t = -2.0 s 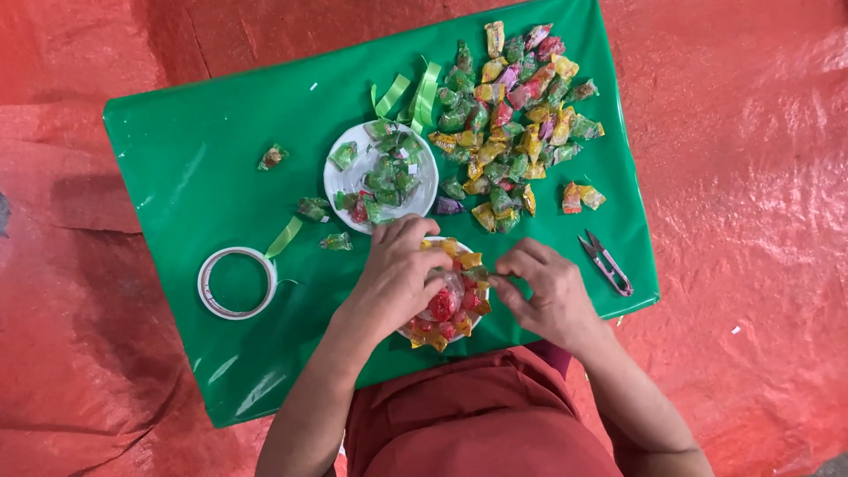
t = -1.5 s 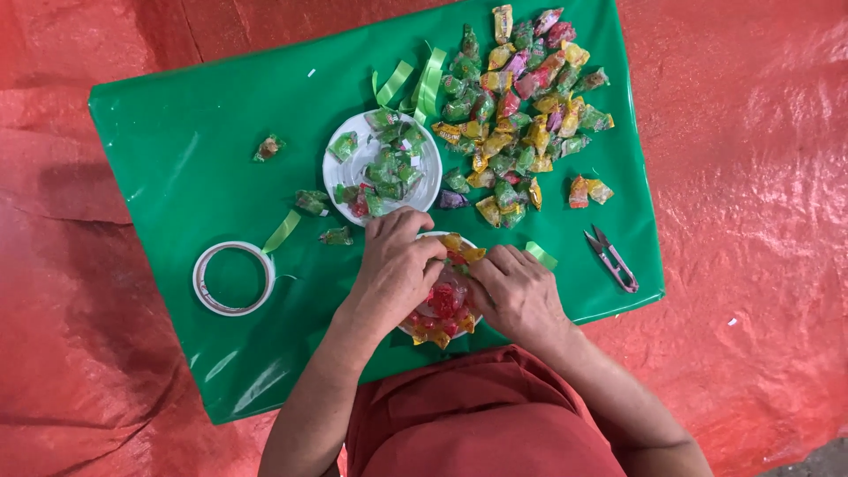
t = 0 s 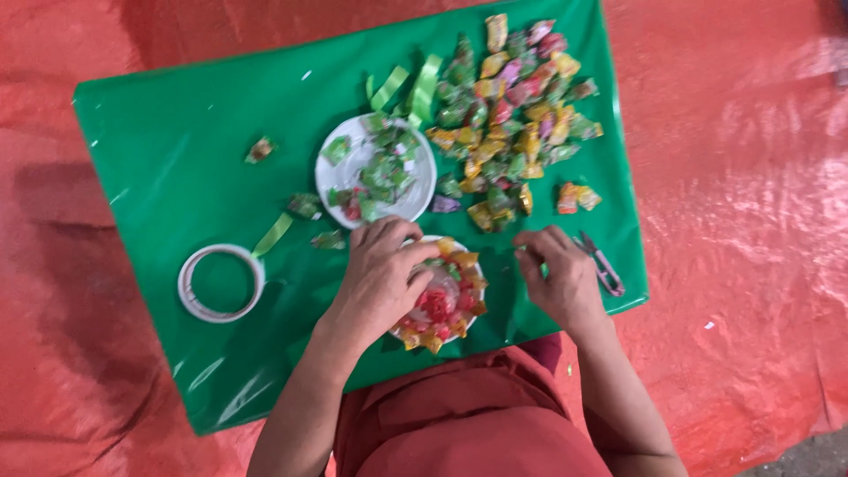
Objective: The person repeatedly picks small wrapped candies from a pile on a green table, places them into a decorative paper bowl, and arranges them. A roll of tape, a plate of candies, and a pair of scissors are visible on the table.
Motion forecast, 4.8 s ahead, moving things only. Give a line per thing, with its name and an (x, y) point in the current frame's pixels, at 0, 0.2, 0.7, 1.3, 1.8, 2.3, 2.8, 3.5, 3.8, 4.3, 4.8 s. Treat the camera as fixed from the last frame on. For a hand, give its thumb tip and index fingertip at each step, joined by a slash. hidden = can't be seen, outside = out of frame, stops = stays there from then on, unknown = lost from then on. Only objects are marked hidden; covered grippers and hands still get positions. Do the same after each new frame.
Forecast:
green wrapped candy: (498, 200) (498, 200) (503, 205) (499, 270) (495, 285) (507, 336) (502, 281) (452, 272) (450, 272) (447, 271) (443, 270)
left hand: (427, 273)/(438, 254) (433, 270)/(439, 252) (438, 259)/(441, 244) (491, 279)/(497, 259) (478, 281)/(492, 271) (398, 239)/(395, 229) (373, 287)/(369, 277) (430, 277)/(432, 268) (428, 272)/(430, 265) stops
right hand: (517, 253)/(514, 242) (539, 220)/(536, 211) (503, 206)/(505, 195) (522, 278)/(514, 264) (504, 285)/(502, 285) (523, 328)/(519, 340) (519, 276)/(519, 287) (466, 278)/(474, 287) (459, 269)/(468, 284) (447, 267)/(464, 282) (458, 273)/(463, 265)

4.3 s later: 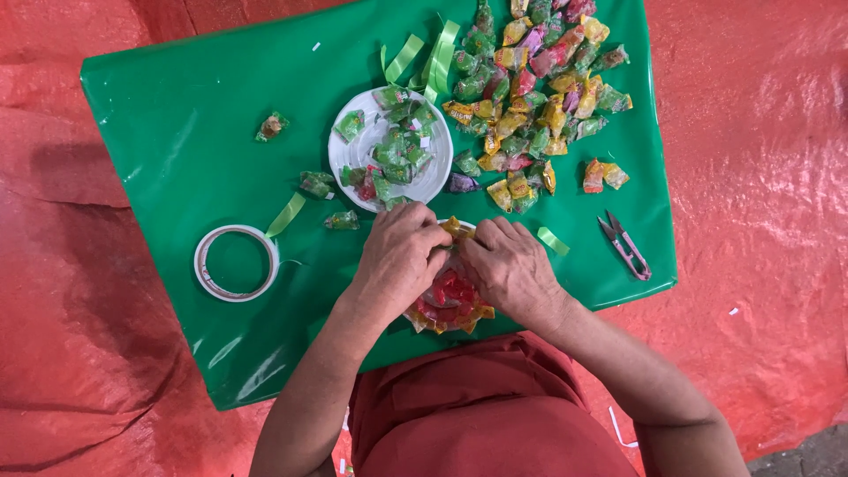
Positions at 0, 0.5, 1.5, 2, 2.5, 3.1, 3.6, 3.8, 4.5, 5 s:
green wrapped candy: (612, 99) (612, 99) (610, 96) (509, 284) (488, 275) hidden hidden hidden (471, 259) hidden
left hand: (444, 253)/(448, 245) (445, 254)/(451, 242) (453, 249)/(459, 225) (517, 298)/(523, 270) (450, 260)/(457, 252) (467, 251)/(466, 249) (472, 250)/(470, 249) (471, 252)/(471, 247) (388, 259)/(385, 237) (396, 320)/(378, 285)
right hand: (463, 247)/(481, 263) (474, 254)/(479, 245) (607, 104)/(625, 86) (518, 286)/(509, 271) (492, 281)/(500, 283) (477, 268)/(488, 272) (475, 264)/(483, 270) (472, 268)/(481, 266) (520, 319)/(522, 275) (525, 261)/(520, 214)

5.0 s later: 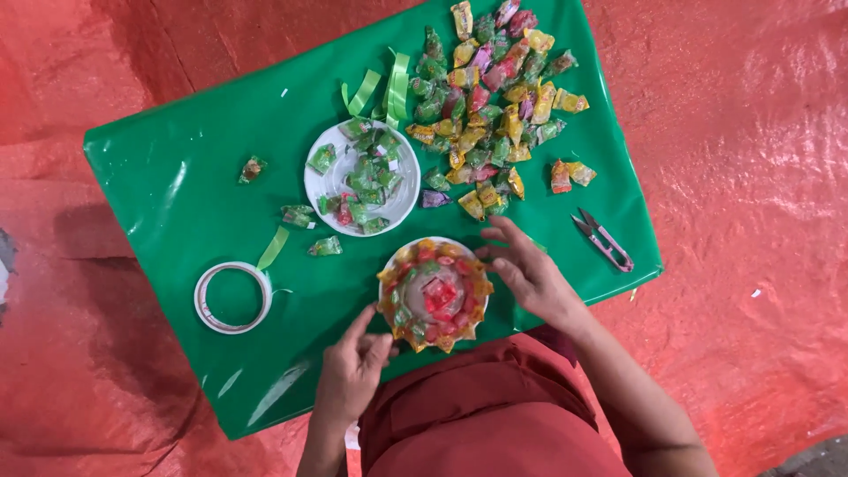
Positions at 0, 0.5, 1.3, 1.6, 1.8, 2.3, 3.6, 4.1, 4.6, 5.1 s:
green wrapped candy: (550, 130) (550, 130) (461, 273) (451, 272) (444, 271) (428, 270) stops
left hand: (383, 336)/(366, 305) (403, 293)/(401, 273) (422, 275)/(423, 273) (420, 270)/(420, 267) (418, 268)/(418, 267) (420, 271)/(418, 268) (420, 270)/(418, 267) (419, 266)/(421, 264) stops
right hand: (497, 266)/(490, 222) (571, 127)/(564, 109) (472, 275)/(475, 273) (460, 276)/(465, 280) (456, 274)/(458, 276) (442, 267)/(449, 272) (443, 275)/(446, 265) (448, 268)/(449, 269) (434, 263)/(448, 270) (448, 275)/(450, 261)

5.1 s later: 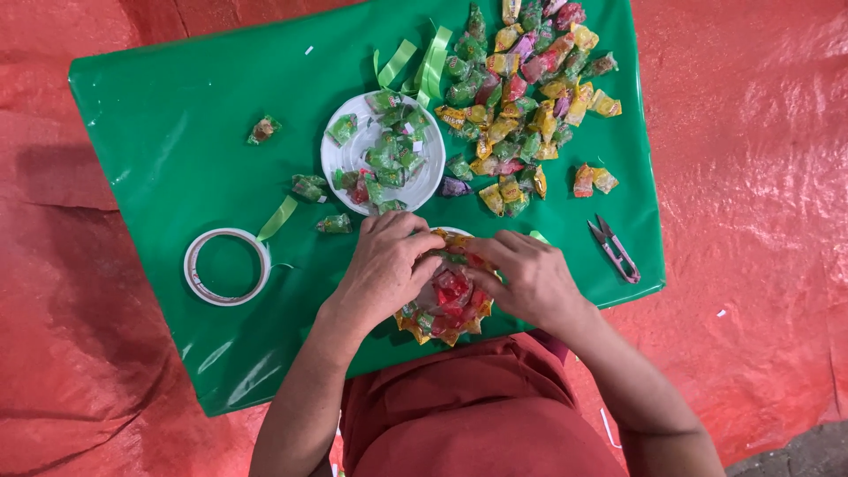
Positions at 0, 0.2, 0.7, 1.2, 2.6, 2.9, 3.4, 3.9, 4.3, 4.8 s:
green wrapped candy: (560, 135) (560, 135) (560, 135) hidden (494, 277) (493, 271) (457, 261) (451, 264) stops
left hand: (436, 258)/(440, 250) (423, 259)/(432, 239) (389, 283)/(377, 249) (369, 302)/(348, 267) (482, 282)/(498, 274) (442, 272)/(448, 263) (440, 263)/(440, 257) (441, 266)/(439, 262) (441, 270)/(439, 267) (442, 270)/(444, 259)
right hand: (469, 268)/(473, 254) (518, 278)/(511, 250) (518, 295)/(516, 248) (558, 124)/(552, 104) (509, 277)/(506, 273) (503, 275)/(508, 274) (473, 263)/(483, 272) (463, 263)/(472, 271) (461, 265)/(468, 271) (465, 267)/(469, 262)

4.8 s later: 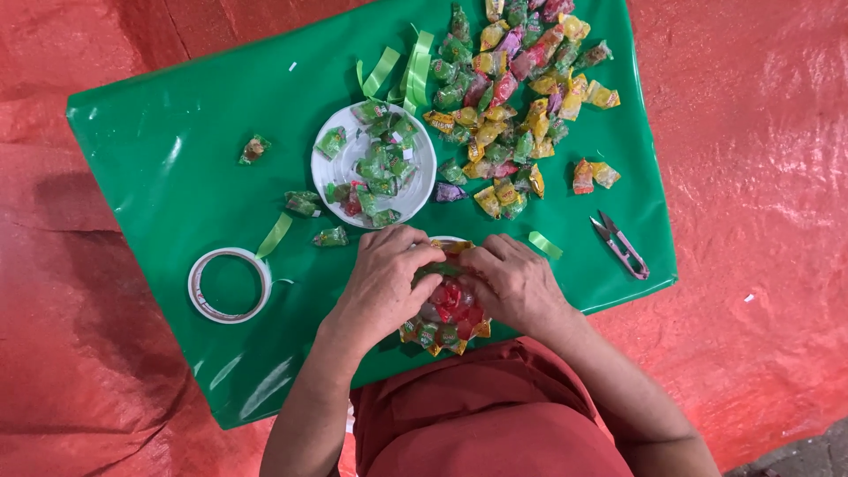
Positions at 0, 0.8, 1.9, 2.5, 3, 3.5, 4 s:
green wrapped candy: (523, 146) (523, 146) (523, 146) (523, 146) (523, 146) (497, 229) (460, 348)
left hand: (438, 277)/(441, 266) (443, 267)/(442, 268) (447, 265)/(444, 253) (388, 281)/(397, 251) (395, 324)/(376, 286) unknown
right hand: (462, 274)/(466, 268) (459, 263)/(471, 267) (457, 260)/(468, 265) (521, 303)/(516, 269) (509, 280)/(503, 239) (497, 153)/(498, 136) (498, 370)/(463, 336)

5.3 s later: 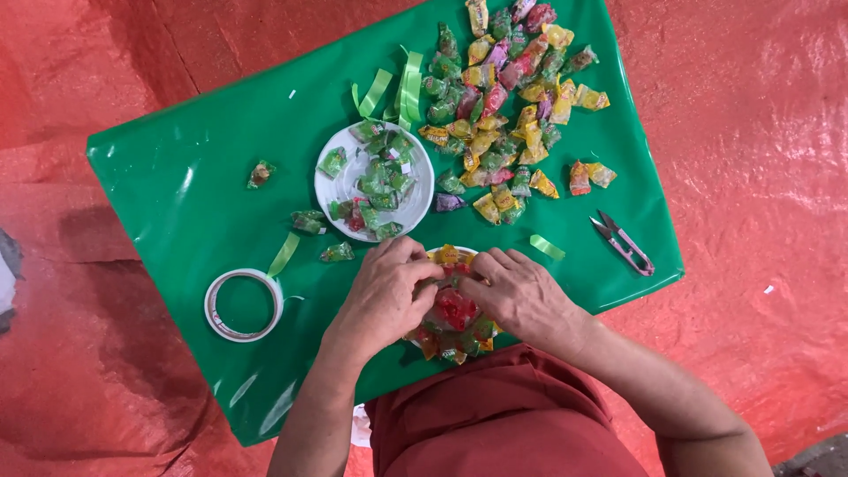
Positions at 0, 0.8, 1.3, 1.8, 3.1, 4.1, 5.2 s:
green wrapped candy: (444, 68) (444, 68) (444, 68) (444, 68) (444, 68) (439, 54) (484, 282)
left hand: (436, 286)/(438, 282) (436, 289)/(438, 280) (438, 288)/(443, 276) (438, 287)/(440, 278) (400, 279)/(403, 263) (375, 301)/(376, 283) (478, 288)/(471, 275)
right hand: (466, 278)/(478, 298) (455, 277)/(461, 289) (462, 290)/(472, 279) (456, 277)/(462, 284) (437, 182)/(435, 182) (440, 51)/(439, 55) (493, 297)/(491, 280)

